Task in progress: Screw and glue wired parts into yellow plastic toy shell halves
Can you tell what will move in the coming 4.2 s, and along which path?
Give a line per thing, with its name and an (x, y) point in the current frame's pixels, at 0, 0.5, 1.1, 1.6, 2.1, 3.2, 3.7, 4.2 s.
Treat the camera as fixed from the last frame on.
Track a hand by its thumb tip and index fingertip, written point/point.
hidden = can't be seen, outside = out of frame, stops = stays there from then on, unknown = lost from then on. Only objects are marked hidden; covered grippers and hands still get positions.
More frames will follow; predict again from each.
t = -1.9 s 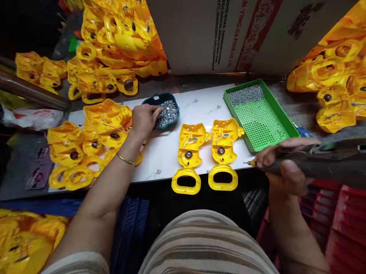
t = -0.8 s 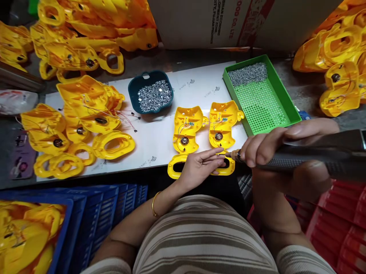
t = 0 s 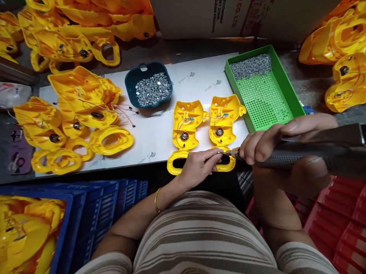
grey electric screwdriver: (312, 151) (306, 147) (324, 118) (308, 114) (320, 109) (317, 140) hidden (319, 139)
small silver screw: (222, 152) (225, 156) (228, 130) (223, 128) hidden hidden hidden hidden
left hand: (222, 156)/(225, 153) (224, 158)/(228, 159) (226, 171)/(223, 154) (225, 176)/(221, 152) (225, 179)/(223, 156) (158, 89)/(159, 86) (216, 149)/(215, 143) (219, 152)/(219, 147)
right hand: (285, 158)/(272, 146) (296, 158)/(282, 134) (268, 123)/(273, 106) (251, 123)/(253, 109) (264, 125)/(266, 101) (293, 141)/(288, 120) unknown

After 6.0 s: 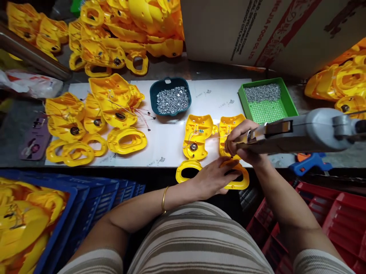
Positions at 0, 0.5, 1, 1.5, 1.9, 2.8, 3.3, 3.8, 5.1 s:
grey electric screwdriver: (297, 134) (302, 154) (296, 160) (314, 164) (302, 161) (290, 160) (283, 159) (281, 158) (265, 145)
yellow toy shell half with handle: (195, 145) (195, 145) (195, 145) (195, 145) (195, 145) (195, 145) (195, 145) (195, 145) (202, 147)
small silver screw: hidden hidden hidden (192, 123) (212, 155) (214, 158) (215, 160) (214, 158) (201, 152)
left hand: (229, 189)/(240, 175) (184, 107)/(186, 102) (178, 107)/(179, 107) (191, 124)/(193, 122) (210, 156)/(211, 157) (214, 161)/(208, 166) (215, 161)/(208, 167) (215, 161)/(207, 166) (204, 168)/(198, 145)
right hand: (238, 157)/(237, 140) (304, 156)/(294, 138) (285, 163)/(281, 146) (312, 171)/(292, 145) (275, 167)/(267, 146) (270, 168)/(262, 148) (264, 168)/(255, 145) (265, 165)/(255, 143) (229, 154)/(227, 139)

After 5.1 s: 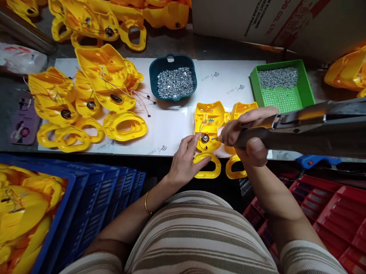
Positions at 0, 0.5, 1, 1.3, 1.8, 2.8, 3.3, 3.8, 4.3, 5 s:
grey electric screwdriver: (300, 131) (302, 127) (304, 123) (311, 128) (315, 141) (307, 153) (299, 149) (295, 149) (288, 145) (285, 134)
small silver screw: hidden hidden hidden hidden hidden (216, 153) (217, 154) (215, 152) (216, 152) (206, 142)
left hand: (208, 158)/(202, 133) (209, 158)/(203, 134) (210, 162)/(204, 138) (181, 92)/(180, 85) (180, 80)/(180, 79) (216, 157)/(212, 157) (218, 157)/(214, 156) (215, 154)/(213, 155) (213, 154)/(212, 156) (214, 156)/(199, 126)

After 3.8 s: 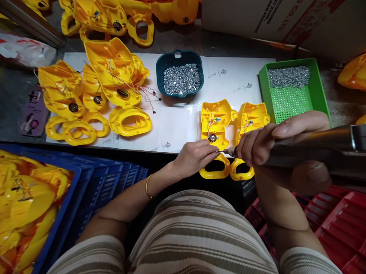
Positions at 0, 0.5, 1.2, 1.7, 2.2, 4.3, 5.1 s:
grey electric screwdriver: (312, 150) (302, 146) (299, 133) (282, 121) (282, 124) outside outside
blue hot glue gun: (326, 162) (326, 162) (326, 162) (326, 162) (326, 162) (361, 161) (353, 159)
yellow toy shell half with handle: (248, 126) (248, 126) (248, 126) (248, 126) (248, 126) (237, 142) (223, 141)
yellow toy shell half with handle: (215, 134) (215, 134) (214, 135) (213, 134) (212, 134) (202, 113) (202, 113)
small silver screw: (220, 151) (220, 151) (216, 139) hidden hidden hidden hidden
left hand: (220, 153)/(218, 153) (218, 152)/(217, 154) (218, 155)/(204, 123) (219, 154)/(202, 123) (217, 150)/(203, 125) (194, 164)/(204, 165) (210, 159)/(219, 146)
right hand: (312, 169)/(281, 139) (295, 165)/(270, 139) (279, 146)/(263, 121) (235, 139)/(226, 119) (219, 151)/(226, 140) (333, 168)/(343, 162) (323, 163)/(316, 166)

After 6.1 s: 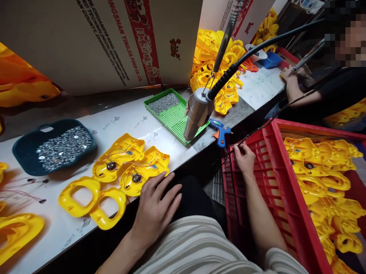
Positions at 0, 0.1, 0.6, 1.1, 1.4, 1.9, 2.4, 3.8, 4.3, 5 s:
blue hot glue gun: (220, 130) (220, 130) (220, 130) (219, 131) (236, 137) (230, 178) (191, 155) (190, 160) stops
left hand: (175, 194)/(180, 185) (184, 194)/(188, 187) (217, 179)/(212, 155) (210, 167)/(211, 169) (199, 159)/(203, 164) (212, 172)/(212, 158) (169, 169)/(147, 148) (173, 172)/(154, 149) stops
right hand: (235, 146)/(233, 146) (233, 155)/(233, 157) (211, 168)/(208, 150) (220, 138)/(221, 142) (227, 143)/(228, 145) (221, 190)/(213, 185) (190, 169)/(188, 164) (192, 172)/(191, 174) (192, 172)/(196, 177) (191, 174)/(198, 179)

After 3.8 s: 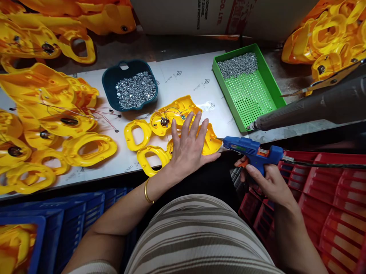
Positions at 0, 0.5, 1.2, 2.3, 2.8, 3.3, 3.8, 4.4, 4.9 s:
blue hot glue gun: (253, 152) (254, 153) (254, 154) (230, 120) (228, 119) (228, 120) (233, 125) (286, 155) (312, 133)
left hand: (219, 153)/(209, 121) (218, 153)/(209, 121) (218, 154)/(210, 121) (203, 126)/(188, 99) (202, 126)/(189, 99) (202, 126)/(188, 99) (202, 125)/(187, 99) (202, 123)/(188, 95) (202, 125)/(190, 94)
right hand: (246, 165)/(238, 165) (246, 166)/(242, 170) (246, 168)/(247, 175) (225, 133)/(220, 136) (222, 132)/(220, 138) (221, 133)/(224, 144) (226, 139)/(224, 145) (284, 164)/(278, 160) (309, 125)/(299, 137)

